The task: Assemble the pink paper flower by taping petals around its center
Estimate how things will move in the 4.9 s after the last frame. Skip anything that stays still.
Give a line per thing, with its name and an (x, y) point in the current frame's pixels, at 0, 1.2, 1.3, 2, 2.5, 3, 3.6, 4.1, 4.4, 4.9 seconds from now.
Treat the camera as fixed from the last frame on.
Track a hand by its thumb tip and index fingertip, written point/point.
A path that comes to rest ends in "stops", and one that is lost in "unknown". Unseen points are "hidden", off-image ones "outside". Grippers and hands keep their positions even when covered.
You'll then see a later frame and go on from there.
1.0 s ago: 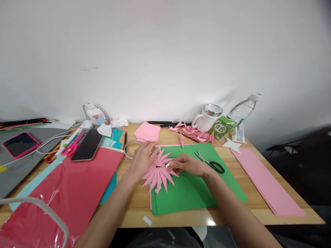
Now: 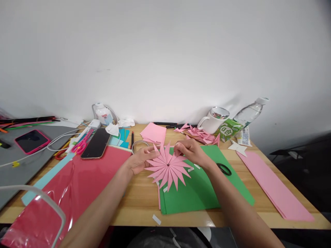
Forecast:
pink paper flower: (168, 167) (164, 170) (164, 169) (164, 169) (164, 170) (164, 170) (164, 170) (163, 170) (164, 170) (165, 173)
small white tape piece: hidden (171, 156) (170, 156) (169, 151) (166, 159) (165, 160) (165, 161) (164, 160) (165, 160) (166, 164)
left hand: (160, 155)/(165, 149) (164, 163)/(161, 161) (164, 162)/(161, 160) (164, 162)/(161, 162) (164, 163)/(160, 163) (165, 163)/(160, 163) (165, 163)/(160, 163) (163, 163)/(157, 163) (164, 163)/(158, 164) (164, 167)/(161, 167)
right hand: (175, 144)/(177, 157) (176, 157)/(170, 158) (176, 158)/(169, 158) (174, 152)/(173, 151) (170, 153)/(170, 156) (170, 155)/(168, 156) (168, 156)/(166, 155) (170, 155)/(169, 155) (167, 154)/(172, 153) (169, 163)/(167, 159)

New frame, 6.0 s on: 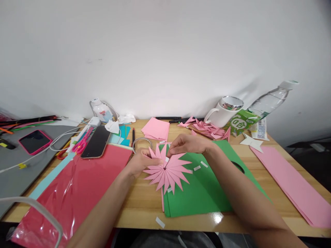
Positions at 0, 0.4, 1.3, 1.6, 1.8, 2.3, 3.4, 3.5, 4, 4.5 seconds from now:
left hand: (165, 163)/(161, 163) (164, 160)/(161, 159) (163, 156)/(159, 157) (163, 157)/(159, 158) (163, 157)/(158, 158) (164, 157)/(160, 155) (163, 158)/(159, 158) (163, 158)/(159, 159) (163, 158)/(160, 157) (164, 159)/(161, 156)

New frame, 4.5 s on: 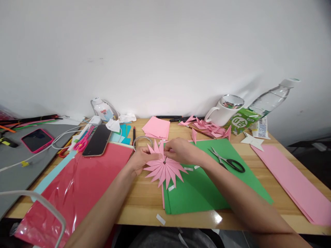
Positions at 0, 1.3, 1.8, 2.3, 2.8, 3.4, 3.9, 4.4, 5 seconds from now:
right hand: (167, 152)/(172, 159) (169, 152)/(176, 155) (170, 152)/(176, 157) (165, 150)/(166, 154) (167, 149)/(167, 155) (167, 151)/(167, 156) (167, 151)/(168, 156) (169, 150)/(168, 154) (165, 151)/(164, 152)

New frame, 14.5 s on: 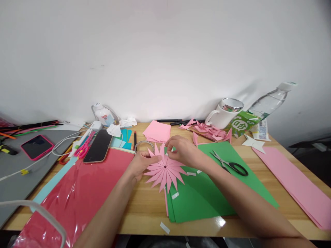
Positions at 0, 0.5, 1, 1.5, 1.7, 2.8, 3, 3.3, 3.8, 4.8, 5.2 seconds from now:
pink paper flower: (165, 168) (170, 176) (168, 172) (167, 171) (166, 171) (167, 173) (167, 174) stops
small white tape piece: (167, 155) (172, 159) hidden hidden hidden hidden hidden hidden hidden hidden hidden
folded pink paper petal: (195, 138) (195, 138) (195, 138) (195, 138) (194, 142) (176, 155) (174, 158) (173, 161) (171, 168) (170, 165) (169, 166)
left hand: (165, 158)/(159, 161) (168, 165)/(161, 169) (166, 162)/(161, 163) (165, 161)/(161, 162) (164, 160)/(160, 161) (166, 161)/(157, 165) (166, 162)/(155, 165) (168, 164)/(156, 166) stops
right hand: (171, 153)/(170, 157) (174, 156)/(177, 159) (247, 205)/(241, 207) (200, 139)/(191, 137) (195, 140)/(188, 140) (174, 155)/(175, 151) (174, 157)/(174, 145) (173, 160)/(171, 154) (172, 161)/(174, 162) (169, 166)/(170, 159) (168, 165)/(170, 159)

